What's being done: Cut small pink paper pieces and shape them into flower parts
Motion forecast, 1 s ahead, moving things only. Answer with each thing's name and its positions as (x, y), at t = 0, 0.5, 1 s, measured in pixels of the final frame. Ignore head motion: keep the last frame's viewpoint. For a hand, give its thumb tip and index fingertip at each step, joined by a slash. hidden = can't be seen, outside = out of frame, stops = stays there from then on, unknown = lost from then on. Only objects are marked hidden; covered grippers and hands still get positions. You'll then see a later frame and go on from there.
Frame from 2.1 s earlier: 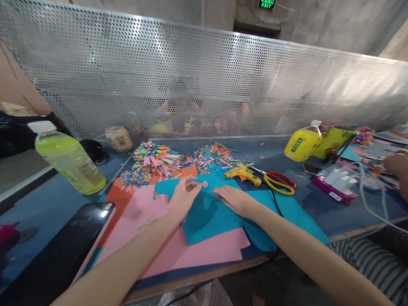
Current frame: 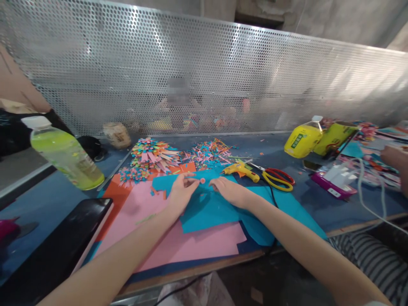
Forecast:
right hand: (217, 190)/(210, 187) (220, 186)/(213, 179) (215, 193)/(208, 189)

